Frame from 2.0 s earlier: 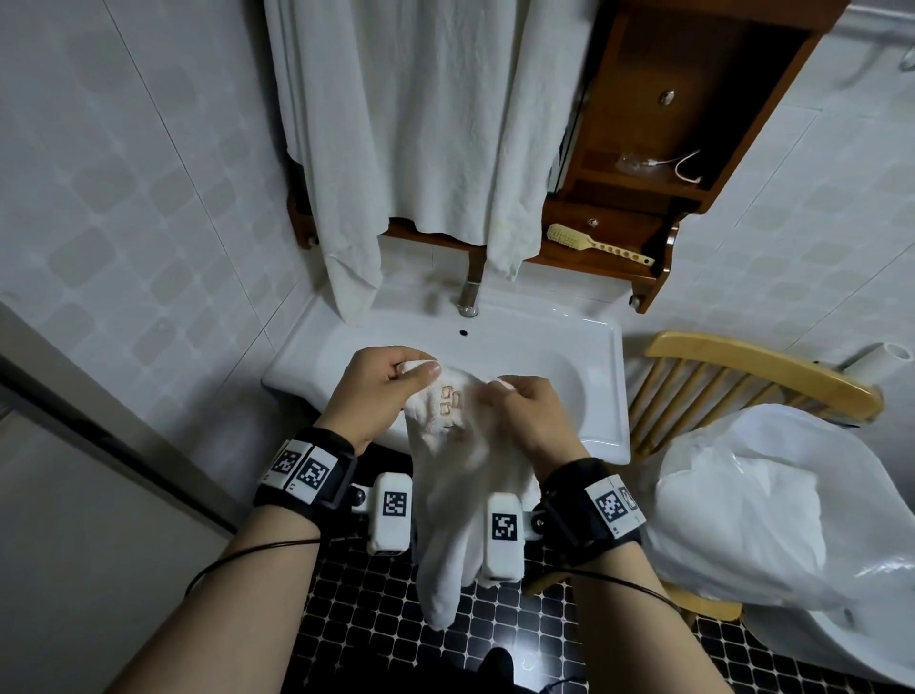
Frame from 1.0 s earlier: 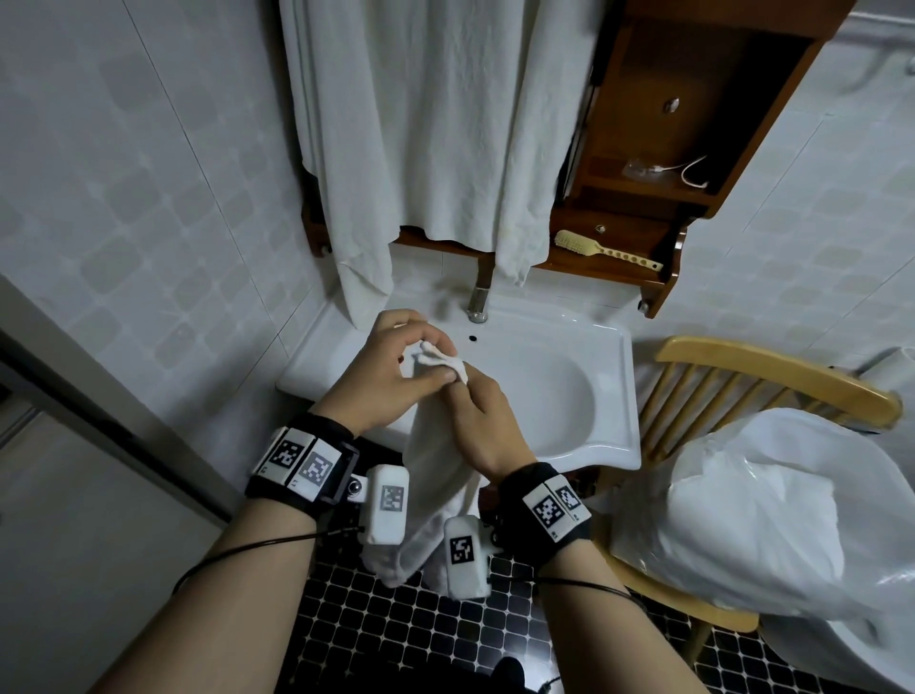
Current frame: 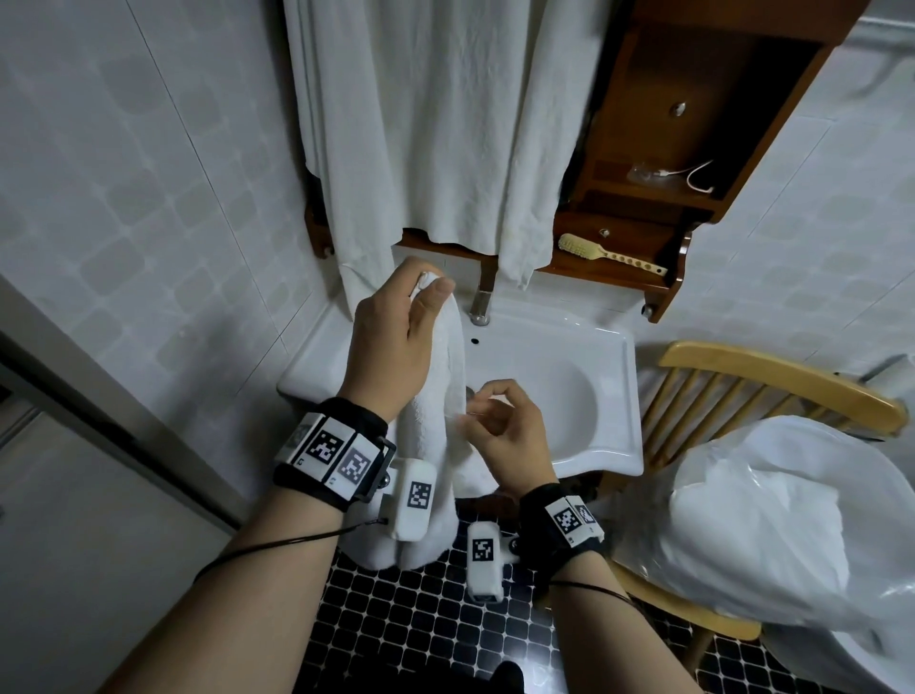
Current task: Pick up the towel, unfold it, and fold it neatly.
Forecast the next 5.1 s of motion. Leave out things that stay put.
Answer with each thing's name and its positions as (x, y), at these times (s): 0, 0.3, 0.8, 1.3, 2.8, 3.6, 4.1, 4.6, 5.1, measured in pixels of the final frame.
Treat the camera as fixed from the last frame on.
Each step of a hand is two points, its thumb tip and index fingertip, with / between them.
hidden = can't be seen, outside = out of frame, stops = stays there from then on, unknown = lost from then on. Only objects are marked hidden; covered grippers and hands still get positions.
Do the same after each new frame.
white hand towel with orange lettering: (433, 422) (428, 419) (421, 425) (436, 422) (428, 446) (475, 472) (445, 429) (454, 426) (444, 417)
left hand: (439, 276)/(436, 294) (450, 279)/(443, 298) (404, 230)/(407, 251) (378, 239)/(379, 252) (321, 369)/(346, 347) (466, 366)/(486, 367) (437, 334)/(452, 315) (392, 300)/(396, 282) (428, 305)/(433, 284)
right hand: (462, 421)/(475, 409) (446, 400)/(439, 384) (447, 435)/(445, 447) (474, 430)/(476, 438) (514, 387)/(501, 374) (476, 368)/(488, 370) (464, 406)/(463, 418) (541, 408)/(543, 385) (493, 426)/(455, 406)

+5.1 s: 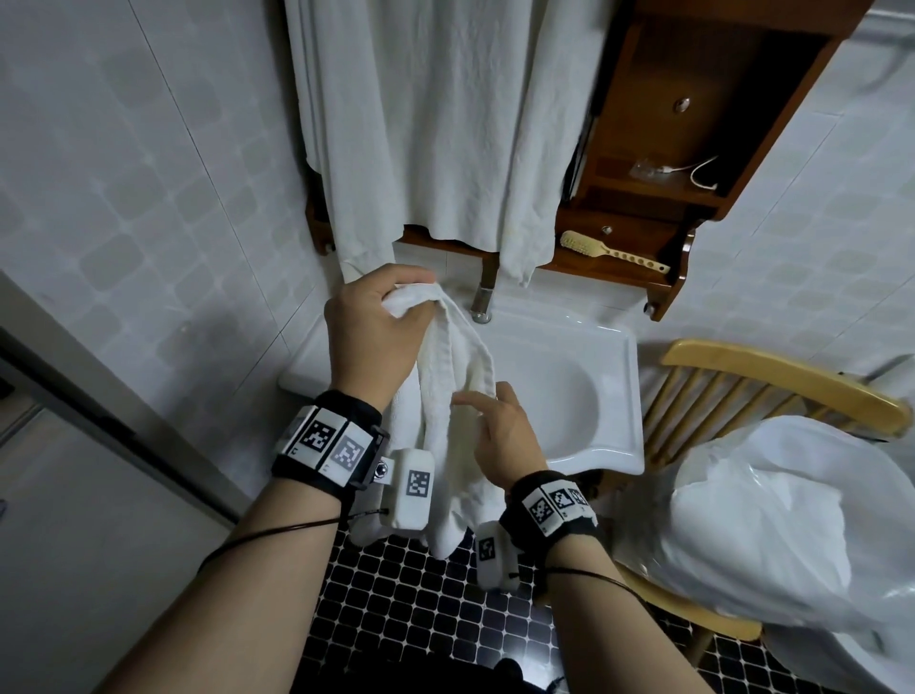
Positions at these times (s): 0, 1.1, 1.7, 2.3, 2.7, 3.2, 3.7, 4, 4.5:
white hand towel with orange lettering: (443, 415) (431, 431) (446, 429) (443, 421) (445, 433) (443, 426) (446, 427) (450, 437) (434, 431)
left hand: (426, 302)/(431, 280) (372, 286)/(372, 264) (367, 287)/(371, 264) (371, 279)/(377, 257) (384, 290)/(390, 272) (382, 289)/(388, 269) (368, 291)/(373, 272) (345, 305)/(359, 286) (321, 322)/(327, 308)
right hand: (492, 424)/(454, 404) (489, 499)/(502, 516) (527, 463)/(543, 486) (520, 470)/(532, 491) (519, 453)/(525, 474) (506, 469)/(510, 473) (530, 451)/(532, 458) (559, 421)/(556, 431) (501, 385)/(506, 393)

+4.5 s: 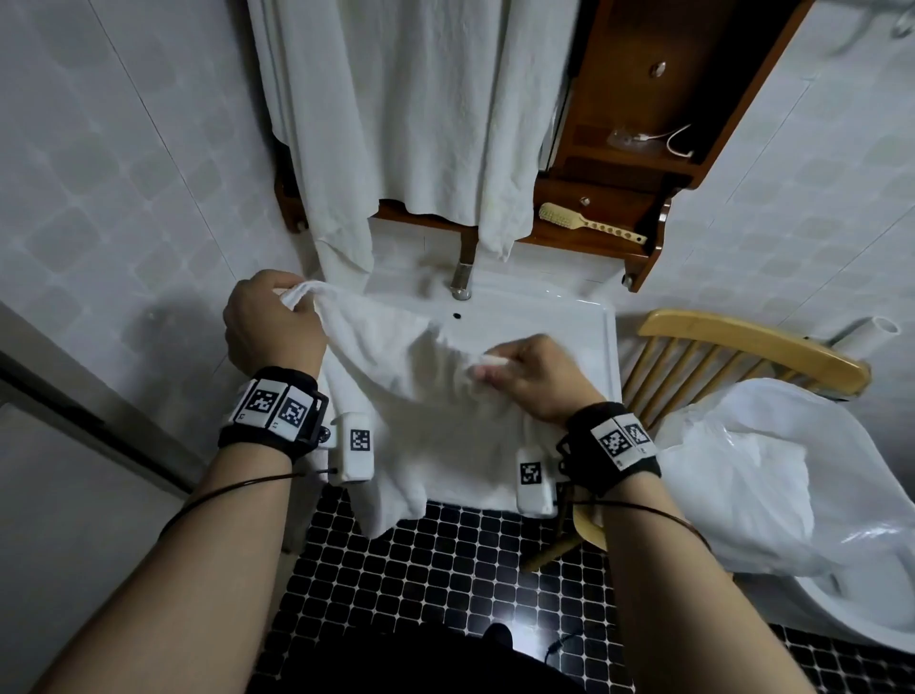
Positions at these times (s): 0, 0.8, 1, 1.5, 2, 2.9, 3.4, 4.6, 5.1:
white hand towel with orange lettering: (419, 405) (413, 400) (411, 399) (436, 414) (446, 434) (458, 416) (454, 428) (445, 429) (427, 414)
left hand: (297, 298)/(302, 283) (282, 371)/(278, 359) (312, 405)/(303, 404) (435, 345)/(444, 341) (393, 326)/(432, 327) (397, 295)/(438, 281) (387, 284)/(428, 269) (364, 279)/(410, 284) (343, 281)/(394, 281)
right hand: (484, 357)/(489, 364) (495, 283)/(487, 281) (470, 275)/(459, 273) (444, 286)/(437, 276) (470, 351)/(486, 348) (426, 379)/(458, 400) (497, 406)/(503, 414) (427, 369)/(454, 343) (426, 372)/(448, 354)

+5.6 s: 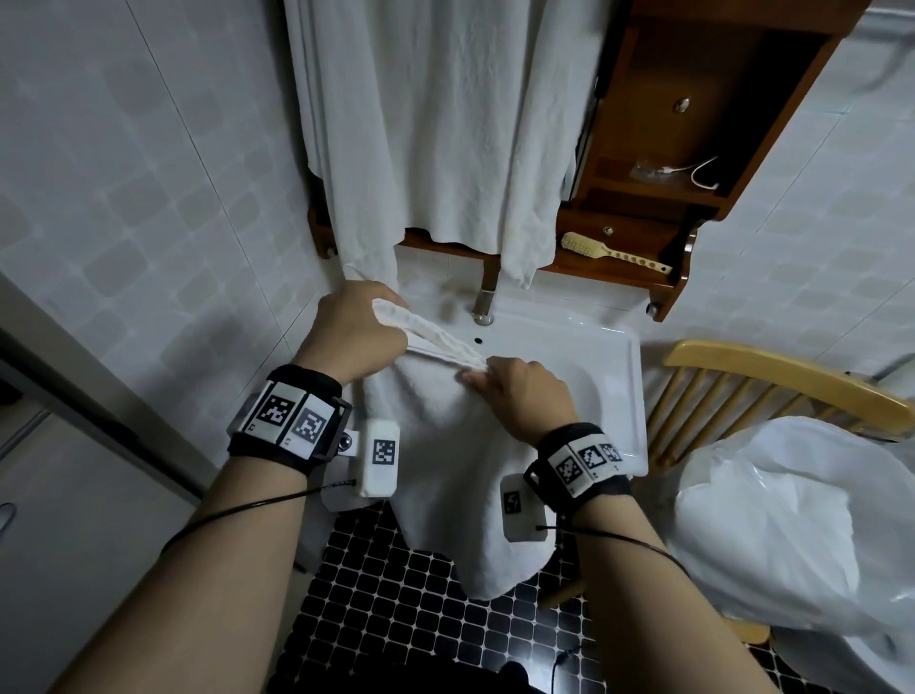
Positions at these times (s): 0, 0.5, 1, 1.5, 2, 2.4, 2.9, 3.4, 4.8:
white hand towel with orange lettering: (443, 458) (439, 443) (430, 447) (445, 479) (417, 473) (450, 504) (428, 519) (420, 501) (406, 470)
left hand: (385, 334)/(404, 326) (404, 363)/(397, 334) (370, 358)/(357, 329) (434, 392)/(404, 387) (414, 415)/(383, 409) (403, 453)/(416, 453) (433, 451)/(450, 439) (400, 477)/(405, 433) (415, 438)/(393, 350)
right hand: (463, 369)/(494, 387) (460, 380)/(483, 370) (435, 366)/(465, 374) (455, 408)/(461, 379) (495, 435)/(487, 431) (491, 417)/(485, 421) (424, 473)/(421, 443) (467, 434)/(431, 430) (436, 441)/(428, 427)

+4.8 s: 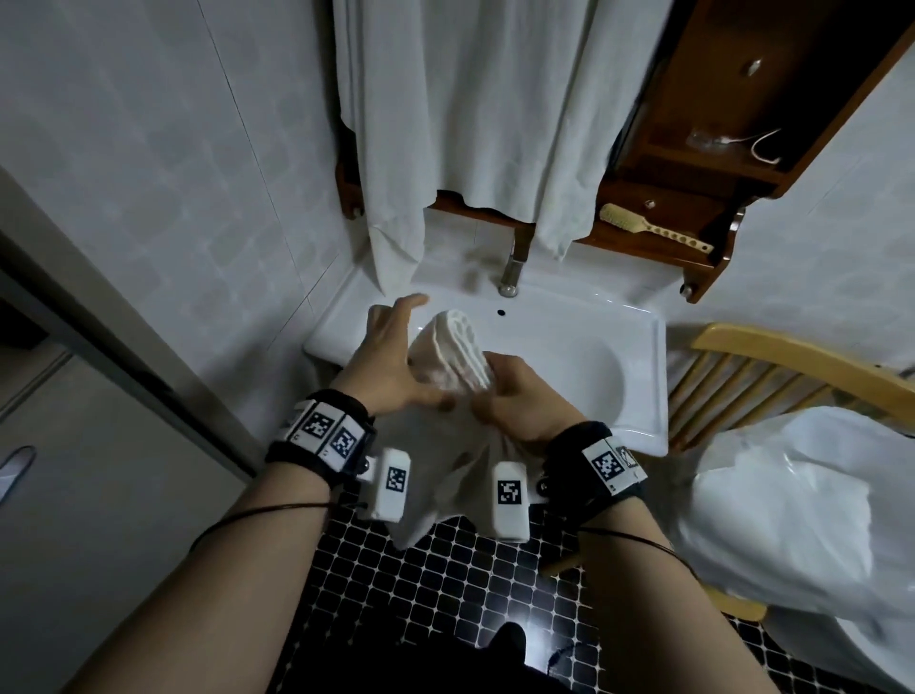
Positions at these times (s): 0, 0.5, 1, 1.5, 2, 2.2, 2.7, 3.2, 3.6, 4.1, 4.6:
white hand towel with orange lettering: (443, 436) (467, 433) (436, 410) (422, 407) (433, 413) (431, 412) (435, 410) (413, 414) (389, 314) (507, 299) (607, 377)
left hand: (453, 406)/(432, 316) (482, 371)/(472, 350) (472, 332)/(443, 325) (448, 309)/(425, 315) (447, 313)/(432, 305) (455, 315)/(452, 316) (459, 284)/(452, 292) (404, 309)/(389, 299) (389, 385)/(370, 365) (412, 250)/(406, 255) (563, 370)/(570, 362)
right hand: (477, 409)/(466, 396) (540, 380)/(559, 336) (556, 387)/(580, 362) (491, 377)/(488, 362) (511, 373)/(512, 374) (520, 365)/(514, 359) (480, 342)/(471, 336) (401, 312)/(440, 319) (373, 153)/(416, 199) (643, 212)/(635, 272) (689, 357)/(695, 370)

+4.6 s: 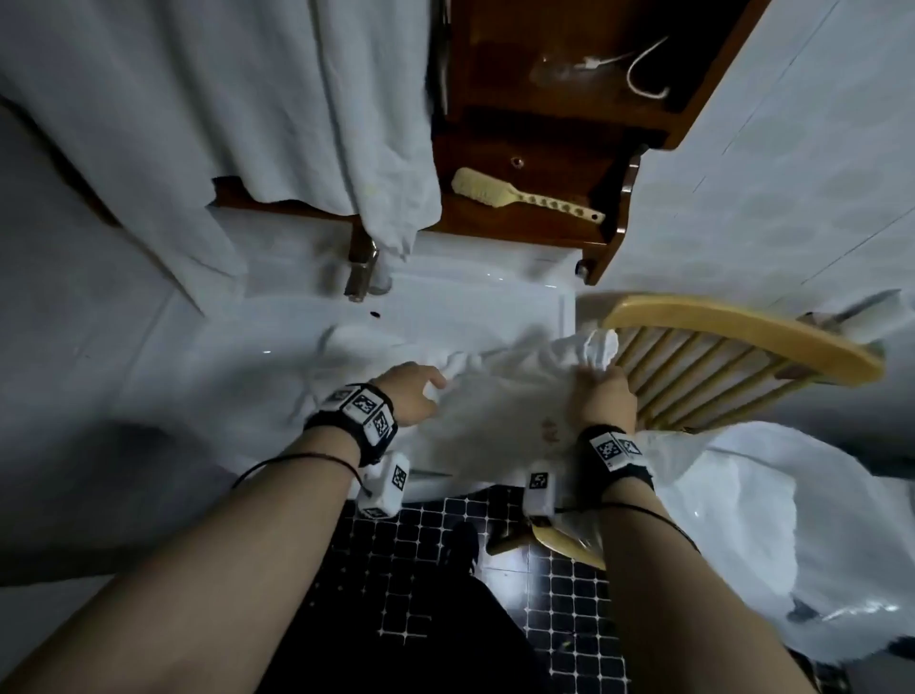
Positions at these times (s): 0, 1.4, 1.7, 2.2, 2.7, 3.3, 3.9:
white hand towel with orange lettering: (486, 408) (416, 377) (408, 380) (505, 362) (525, 357) (495, 370) (528, 356)
left hand: (428, 409)/(443, 389) (434, 421)/(457, 405) (434, 447)/(436, 437) (492, 408)/(502, 352) (519, 359)/(537, 379) (457, 399)/(484, 354) (508, 368)/(483, 370)
right hand: (583, 371)/(594, 380) (473, 412)/(503, 414) (440, 398)/(487, 417) (520, 364)/(535, 350) (504, 364)/(561, 323) (497, 394)/(550, 374) (534, 371)/(569, 357)

